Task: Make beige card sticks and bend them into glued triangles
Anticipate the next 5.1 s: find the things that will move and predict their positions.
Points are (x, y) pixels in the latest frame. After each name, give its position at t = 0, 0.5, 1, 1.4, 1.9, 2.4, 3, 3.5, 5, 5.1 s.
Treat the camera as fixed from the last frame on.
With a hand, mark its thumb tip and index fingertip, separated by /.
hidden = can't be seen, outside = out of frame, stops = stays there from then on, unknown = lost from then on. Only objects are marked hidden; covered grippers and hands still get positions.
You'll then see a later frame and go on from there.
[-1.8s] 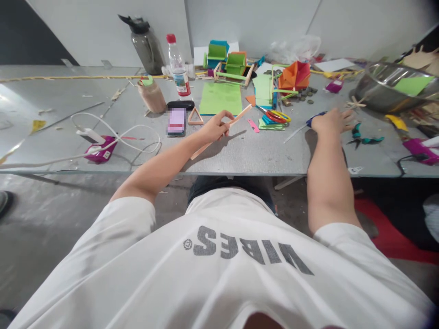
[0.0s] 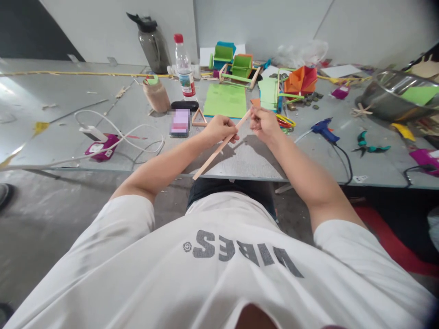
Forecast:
beige card stick: (226, 141) (219, 141) (224, 152) (235, 162) (232, 158) (238, 134) (251, 122) (256, 118) (249, 114) (249, 114)
blue hot glue gun: (324, 128) (324, 128) (324, 128) (324, 128) (324, 128) (324, 128) (324, 128) (324, 128) (279, 110) (277, 113)
left hand: (237, 132)/(235, 131) (234, 129)/(233, 126) (236, 126)/(238, 136) (241, 138)/(237, 144) (243, 140)/(236, 144) (239, 140)/(240, 140) (233, 134)/(233, 142) (228, 134)/(228, 138) stops
right hand: (247, 98)/(256, 115) (235, 118)/(241, 121) (232, 119)/(238, 132) (230, 121)/(239, 133) (228, 124)/(240, 132) (257, 106)/(258, 119) (249, 113)/(254, 120) unknown

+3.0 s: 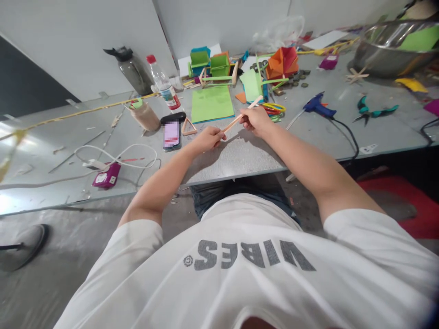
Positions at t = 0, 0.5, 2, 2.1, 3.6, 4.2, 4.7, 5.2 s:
beige card stick: (238, 118) (242, 113) (234, 110) (233, 110) (236, 113) stops
blue hot glue gun: (316, 105) (316, 105) (261, 99) (260, 102) hidden hidden (256, 111) (252, 113)

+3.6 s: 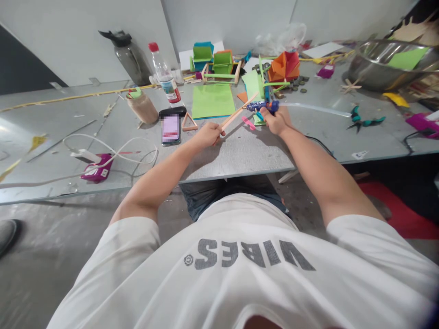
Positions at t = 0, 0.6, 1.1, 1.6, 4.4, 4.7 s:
beige card stick: (239, 111) (238, 112) (237, 112) (236, 113) (289, 95) (249, 67)
blue hot glue gun: hidden hidden (259, 112) (255, 113) (312, 120) (312, 120)
left hand: (219, 131)/(223, 137) (220, 131)/(223, 137) (219, 131)/(223, 137) (219, 132)/(223, 137) (279, 131)/(282, 140) (233, 111)/(236, 118)

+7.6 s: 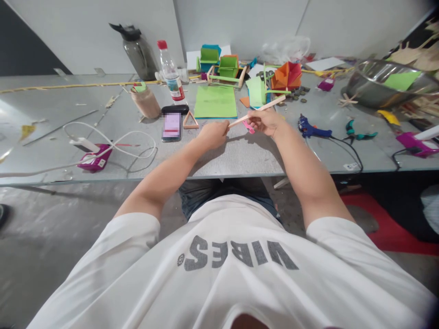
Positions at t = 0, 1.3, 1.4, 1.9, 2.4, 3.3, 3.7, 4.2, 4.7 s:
beige card stick: (256, 112) (241, 121) (238, 122) (229, 132) (226, 133) (238, 121) (236, 125) (234, 126) (257, 106)
left hand: (225, 132)/(227, 132) (232, 134)/(232, 138) (234, 131)/(233, 136) (233, 129)/(234, 133) (233, 127)/(233, 131) (232, 121)/(234, 127) (232, 126)/(232, 132) (234, 126)/(232, 133) (231, 117)/(228, 124)

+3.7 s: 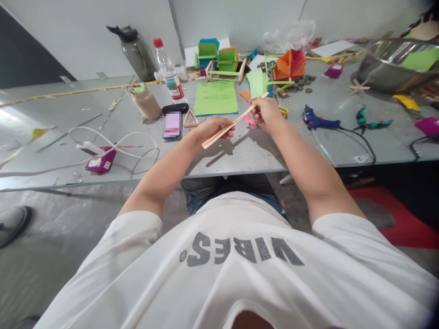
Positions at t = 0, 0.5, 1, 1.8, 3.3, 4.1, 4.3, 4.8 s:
beige card stick: (237, 121) (235, 122) (258, 99) (257, 102) (254, 99) (249, 95) (249, 97) (253, 102)
blue hot glue gun: (315, 121) (315, 121) (315, 121) (315, 121) (315, 121) (275, 90) (267, 99) (262, 110)
left hand: (233, 122)/(233, 128) (235, 122)/(232, 129) (231, 113)/(228, 120) (223, 114)/(222, 121) (225, 115)/(221, 118) (225, 114)/(223, 118) (226, 115)/(224, 119) (228, 117)/(226, 121)
right hand: (247, 103)/(252, 104) (231, 117)/(241, 118) (256, 95)/(263, 102) (254, 98)/(262, 104) (328, 130)/(321, 118) (264, 93)/(267, 103) (263, 101)/(260, 114) (257, 109)/(256, 122)

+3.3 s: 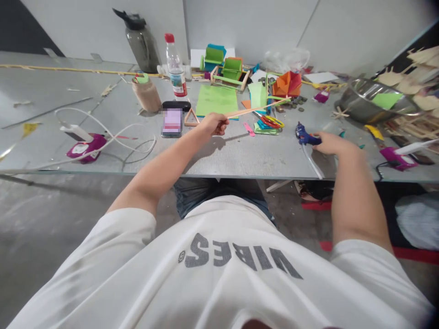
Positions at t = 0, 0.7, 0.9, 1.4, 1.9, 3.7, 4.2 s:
blue hot glue gun: (305, 137) (277, 104) (269, 111) (264, 120) (262, 121) (270, 118) (271, 119)
left hand: (227, 119)/(223, 121) (228, 118)/(225, 122) (228, 119)/(226, 123) (230, 121)/(228, 125) (231, 122)/(230, 128) stops
right hand: (314, 146)/(310, 135) (265, 105)/(267, 115) (265, 112)/(259, 123) (259, 118)/(255, 131) (259, 120)/(257, 132) (265, 117)/(267, 132) (264, 116)/(269, 131)

